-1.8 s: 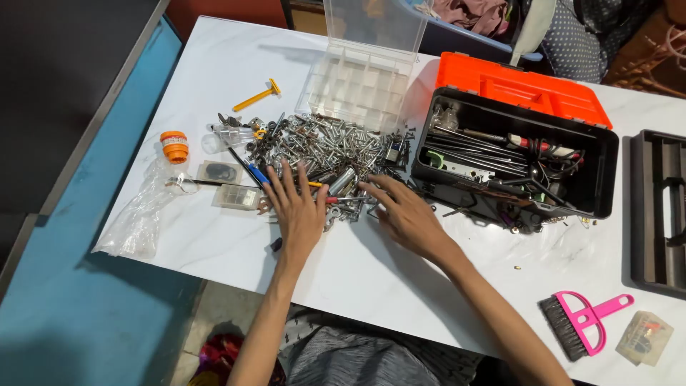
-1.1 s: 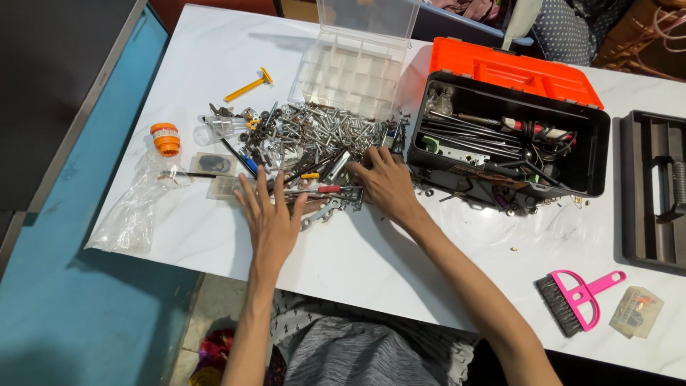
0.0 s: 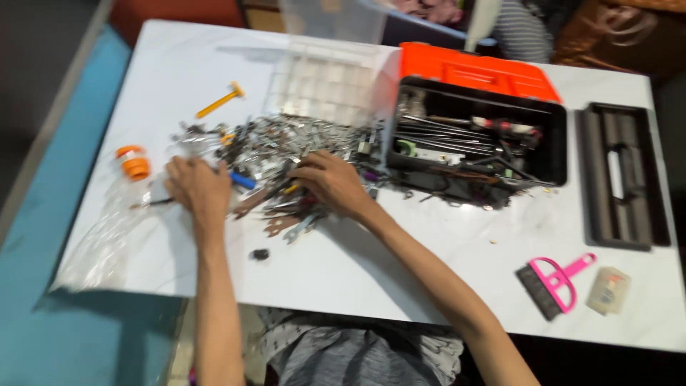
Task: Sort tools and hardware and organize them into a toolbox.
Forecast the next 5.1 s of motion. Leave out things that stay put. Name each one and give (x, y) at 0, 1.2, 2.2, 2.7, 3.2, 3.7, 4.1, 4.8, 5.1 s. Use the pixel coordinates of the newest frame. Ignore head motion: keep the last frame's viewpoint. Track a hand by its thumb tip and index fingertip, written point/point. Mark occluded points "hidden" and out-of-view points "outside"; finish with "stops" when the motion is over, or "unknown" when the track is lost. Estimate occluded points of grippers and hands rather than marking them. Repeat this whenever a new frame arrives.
long black metal rod: hidden (208, 146) (166, 108) (377, 121) hidden hidden hidden hidden hidden
small black cylindrical cap: (259, 254) (259, 254) (250, 276) (380, 200) (426, 205) (480, 205) (579, 160) hidden hidden
clear plastic bulb-shaped piece: (198, 144) (190, 154) stops
left hand: (221, 163)/(196, 164) (220, 163)/(208, 177) (181, 144)/(194, 153) (343, 146)/(346, 137) (429, 170)/(430, 150) (438, 164)/(437, 145) (451, 161)/(445, 152) (424, 108)/(424, 102) (355, 169)/(353, 160)
right hand: (298, 184)/(292, 173) (446, 163)/(441, 152) (260, 289)/(249, 270) (377, 217)/(381, 197) (416, 227)/(416, 209) (460, 236)/(461, 213) (543, 200)/(552, 175) (553, 161)/(554, 154) (515, 214)/(518, 203)

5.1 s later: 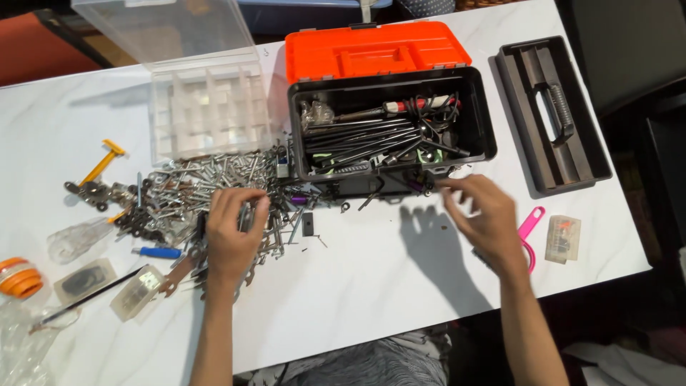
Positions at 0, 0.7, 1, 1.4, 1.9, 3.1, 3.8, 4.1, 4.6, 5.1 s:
silver metal socket: (241, 220) (241, 220) (241, 220) (241, 220) (241, 220) (241, 220) (279, 219) (299, 218) (454, 123) (436, 127)
small purple metal part: (415, 187) (416, 193) (462, 167) hidden hidden hidden hidden hidden hidden hidden
left hand: (266, 200)/(260, 192) (295, 216)/(289, 195) (288, 213)/(292, 200) (287, 212)/(286, 201) (331, 226)/(316, 211) (255, 235)/(228, 211) (253, 231)/(245, 221) (298, 230)/(294, 200) (359, 194)/(357, 163) (359, 202)/(356, 169)
right hand: (445, 193)/(446, 180) (422, 206)/(411, 189) (455, 179)/(454, 159) (444, 159)/(437, 142) (412, 215)/(400, 201) (278, 198)/(264, 168) (270, 219)/(257, 204) (315, 225)/(303, 205) (462, 132)/(469, 119) (442, 135)/(450, 122)

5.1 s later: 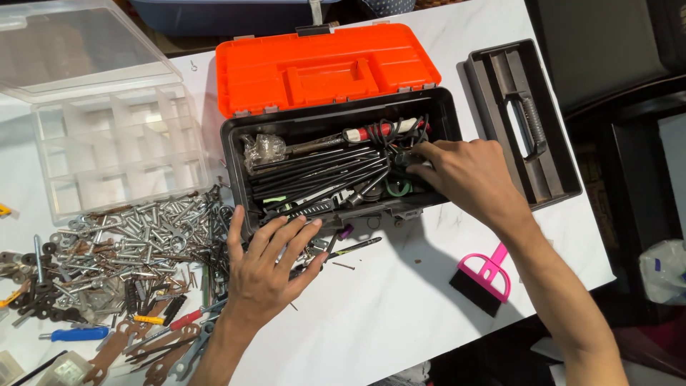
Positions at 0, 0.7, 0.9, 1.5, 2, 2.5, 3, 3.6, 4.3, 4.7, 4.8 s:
silver metal socket: (405, 158) (409, 159) hidden hidden hidden hidden (406, 191) hidden hidden hidden hidden
left hand: (323, 256)/(316, 222) (323, 260)/(317, 226) (325, 260)/(318, 225) (325, 259)/(318, 226) (319, 271)/(314, 226) (194, 285)/(183, 264) (219, 274)/(212, 258) (217, 275)/(210, 258) (238, 271)/(205, 237) (182, 273)/(127, 251) (183, 271)/(122, 251)
right hand: (412, 169)/(420, 152) (414, 171)/(415, 139) (408, 199)/(403, 183) (419, 184)/(411, 176) (393, 195)/(399, 185) (393, 192)/(396, 182) (358, 243)/(336, 225) (416, 175)/(420, 163) (391, 167)/(393, 154) (338, 211)/(338, 203) (336, 213)/(338, 205)

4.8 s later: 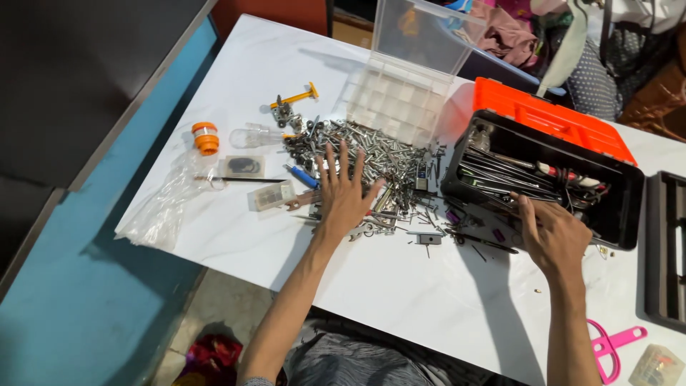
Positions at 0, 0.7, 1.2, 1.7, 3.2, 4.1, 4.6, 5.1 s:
black toolbox tray with handle: (669, 249) (669, 249) (669, 249) (669, 249) (596, 181) (554, 179) (550, 181) (551, 173)
small clear case of metal bits: (272, 195) (272, 195) (263, 183) (265, 175) stops
left hand: (382, 181)/(360, 148) (289, 195)/(274, 166) (269, 194)/(260, 166) (393, 197)/(394, 175) (470, 163)/(467, 127) (483, 189)/(495, 142) (479, 191)/(493, 145) (475, 157)/(500, 138)
right hand: (523, 197)/(517, 199) (525, 196)/(526, 190) (418, 247)/(407, 230) (503, 240)/(504, 226) (570, 168)/(587, 166) (615, 190)/(624, 177) (602, 201)/(607, 195) (605, 196)/(605, 186)

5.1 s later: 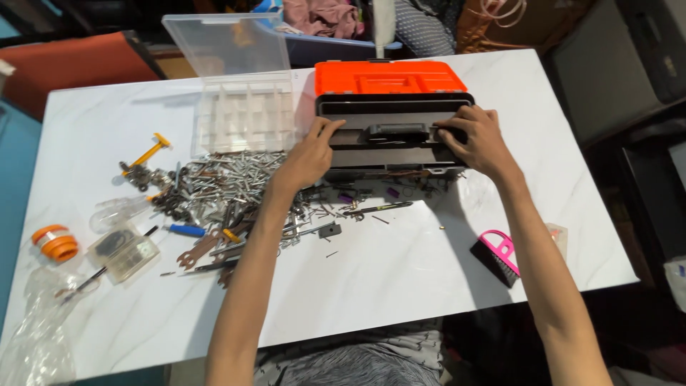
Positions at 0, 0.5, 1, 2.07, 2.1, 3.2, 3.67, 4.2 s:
small clear case of metal bits: (132, 258) (132, 258) (111, 254) (349, 163) (347, 162) (346, 171) stops
small clear case with computer chip: hidden hidden hidden hidden hidden hidden (195, 210) (255, 170)
left hand: (327, 147)/(340, 121) (327, 158)/(333, 126) (149, 244)/(84, 241) (339, 206)/(298, 157) (330, 205)/(287, 157) (138, 226)/(128, 214) (138, 225)/(129, 216) (147, 222)/(130, 212)
right hand: (441, 135)/(439, 126) (436, 141)/(435, 135) (444, 140)/(446, 136) (349, 169)/(343, 145) (348, 165)/(342, 140) (200, 215)/(193, 199) (200, 219)/(219, 197) (276, 162)/(270, 182)

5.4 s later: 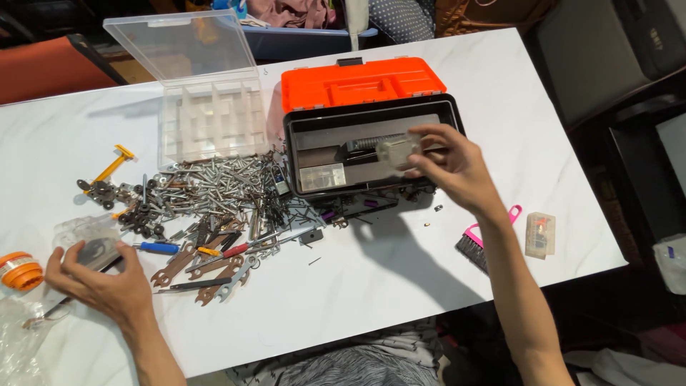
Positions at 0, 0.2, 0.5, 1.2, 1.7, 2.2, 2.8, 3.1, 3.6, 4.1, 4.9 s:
small clear case with black ring: (94, 252) (96, 250) (97, 253) (126, 227) (242, 198) (359, 158) (378, 163) (362, 166) (369, 160) stops
small clear case with computer chip: (398, 152) (355, 143) (310, 151) (306, 155) stops
left hand: (118, 258)/(84, 253) (121, 257)/(89, 253) (120, 251)/(89, 252) (141, 234)/(99, 235) (260, 218)/(204, 197) (363, 182)/(342, 143) (240, 178)/(227, 156) (138, 235)/(116, 221) (88, 279)/(62, 270) (201, 234)/(183, 205) (205, 237)/(199, 222)
right hand: (411, 160)/(409, 132) (366, 150)/(379, 136) (323, 151)/(325, 136) (319, 143)/(312, 138) (309, 158)/(303, 134) (369, 178)/(362, 136) (393, 166)/(377, 149) (384, 168)/(359, 159) (290, 208)/(286, 202) (288, 264)/(274, 259) (243, 211)/(241, 175)

